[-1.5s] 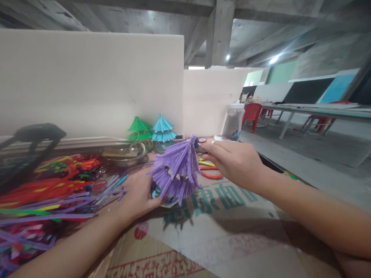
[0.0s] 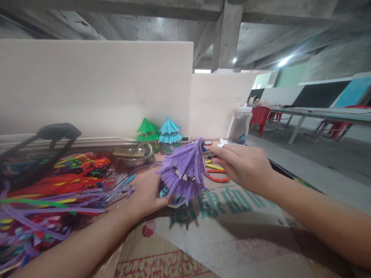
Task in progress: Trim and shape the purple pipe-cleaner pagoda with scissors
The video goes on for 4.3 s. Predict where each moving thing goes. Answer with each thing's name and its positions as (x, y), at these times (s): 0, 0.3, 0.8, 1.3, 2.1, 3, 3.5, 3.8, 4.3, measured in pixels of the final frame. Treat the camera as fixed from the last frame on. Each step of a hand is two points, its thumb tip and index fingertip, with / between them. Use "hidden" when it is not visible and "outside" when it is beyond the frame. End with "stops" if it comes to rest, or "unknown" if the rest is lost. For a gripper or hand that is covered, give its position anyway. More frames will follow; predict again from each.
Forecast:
left hand: (174, 191)/(170, 176) (174, 190)/(170, 178) (172, 191)/(165, 182) (168, 192)/(170, 174) stops

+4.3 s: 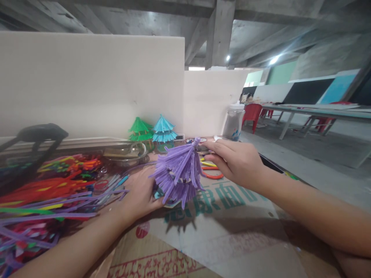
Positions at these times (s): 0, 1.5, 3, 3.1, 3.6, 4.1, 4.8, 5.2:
left hand: (167, 192)/(168, 171) (167, 192)/(168, 171) (166, 187)/(167, 176) (166, 187)/(167, 174) (167, 188)/(168, 174) (168, 190)/(168, 175) (166, 191)/(164, 181) (166, 191)/(167, 181)
right hand: (205, 156)/(200, 148) (206, 156)/(202, 150) (202, 162)/(200, 156) stops

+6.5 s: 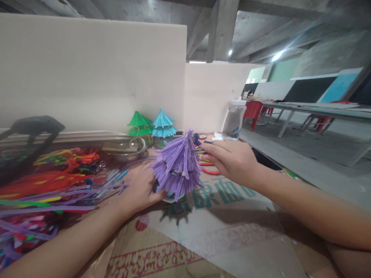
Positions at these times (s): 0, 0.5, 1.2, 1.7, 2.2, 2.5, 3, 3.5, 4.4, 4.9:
left hand: (165, 187)/(165, 177) (166, 186)/(169, 174) (166, 186)/(169, 174) (168, 184)/(168, 172) (169, 183)/(168, 171) (168, 183)/(168, 171) (170, 183)/(169, 169) (168, 182)/(168, 172) (167, 182)/(167, 170) (167, 183)/(168, 173)
right hand: (203, 156)/(199, 150) (203, 156)/(198, 149) (204, 159)/(199, 151) (202, 160)/(200, 156) (202, 160)/(201, 157) (201, 160)/(200, 156) (203, 158)/(201, 153) (200, 161)/(201, 155) (202, 163)/(202, 159) (200, 162)/(199, 158)

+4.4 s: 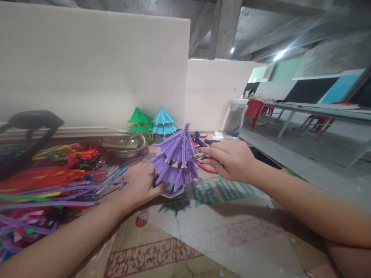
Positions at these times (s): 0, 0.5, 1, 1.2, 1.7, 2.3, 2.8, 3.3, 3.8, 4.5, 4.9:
purple pipe-cleaner pagoda: (176, 161) (176, 161) (176, 160) (177, 160) (176, 160) (176, 161) (177, 161) (175, 157) (173, 154) (171, 154) (165, 153)
small metal snips: (200, 157) (200, 157) (201, 156) (201, 156) (200, 159) (200, 157) (200, 157) (202, 155) (197, 159) (196, 158) (188, 168)
left hand: (167, 180)/(168, 168) (167, 180)/(168, 171) (167, 181)/(167, 170) (168, 180)/(167, 169) (166, 180)/(168, 169) (168, 181)/(169, 169) (167, 181)/(168, 170) (167, 176)/(162, 167) (167, 174)/(158, 155) (164, 173)/(160, 157) (157, 167)/(154, 153)
right hand: (203, 160)/(202, 156) (201, 159)/(200, 155) (203, 160)/(200, 154) (202, 160)/(200, 155) (203, 160)/(202, 159) (202, 161)/(201, 155) (203, 160)/(200, 156) (202, 157)/(198, 155) (197, 160)/(194, 164) (200, 159)/(193, 167) (188, 167)/(186, 179)

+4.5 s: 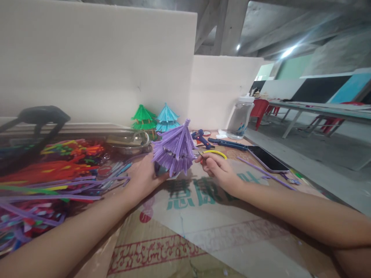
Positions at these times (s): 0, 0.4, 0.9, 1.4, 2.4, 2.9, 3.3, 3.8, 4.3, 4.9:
purple pipe-cleaner pagoda: (174, 151) (168, 150) (167, 150) (168, 150) (167, 149) (169, 149) (168, 149) (166, 148) (165, 147) (164, 146)
small metal snips: (200, 156) (192, 166) (191, 167) (191, 167) (191, 167) (191, 167) (191, 167) (191, 167) (196, 160) (195, 160)
left hand: (167, 170)/(163, 154) (160, 164)/(157, 151) stops
right hand: (205, 157)/(197, 165) (193, 165)/(190, 177) (191, 166)/(191, 177) (190, 167)/(192, 177) (191, 167)/(190, 178) (191, 166)/(190, 177) (189, 167)/(191, 177) (192, 167)/(191, 177) (196, 158)/(194, 168) (195, 160)/(193, 169)

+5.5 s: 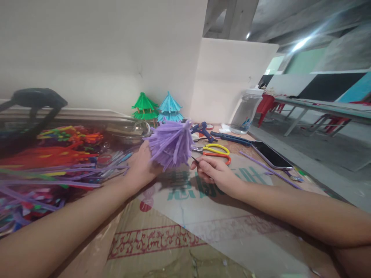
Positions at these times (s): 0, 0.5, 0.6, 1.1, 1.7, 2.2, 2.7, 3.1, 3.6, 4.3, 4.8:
small metal snips: (195, 160) (195, 154) (196, 155) (197, 155) (195, 156) (197, 155) (194, 156) (197, 155) (195, 155) (197, 154) (199, 153)
left hand: (167, 160)/(167, 146) (163, 159)/(158, 144) (163, 159)/(158, 144) (162, 159)/(160, 144) (162, 158)/(160, 144) (163, 159)/(160, 145) (162, 158)/(160, 144) (162, 158)/(160, 142) (163, 158)/(160, 143) (162, 158)/(161, 142) (162, 157)/(158, 140)
right hand: (197, 160)/(192, 170) (195, 154)/(194, 165) (195, 154)/(194, 165) (196, 153)/(194, 165) (194, 155)/(194, 165) (195, 153)/(195, 165) (192, 157)/(192, 166) (195, 153)/(195, 164) (194, 154)/(193, 165) (195, 153)/(195, 164) (197, 151)/(195, 161)

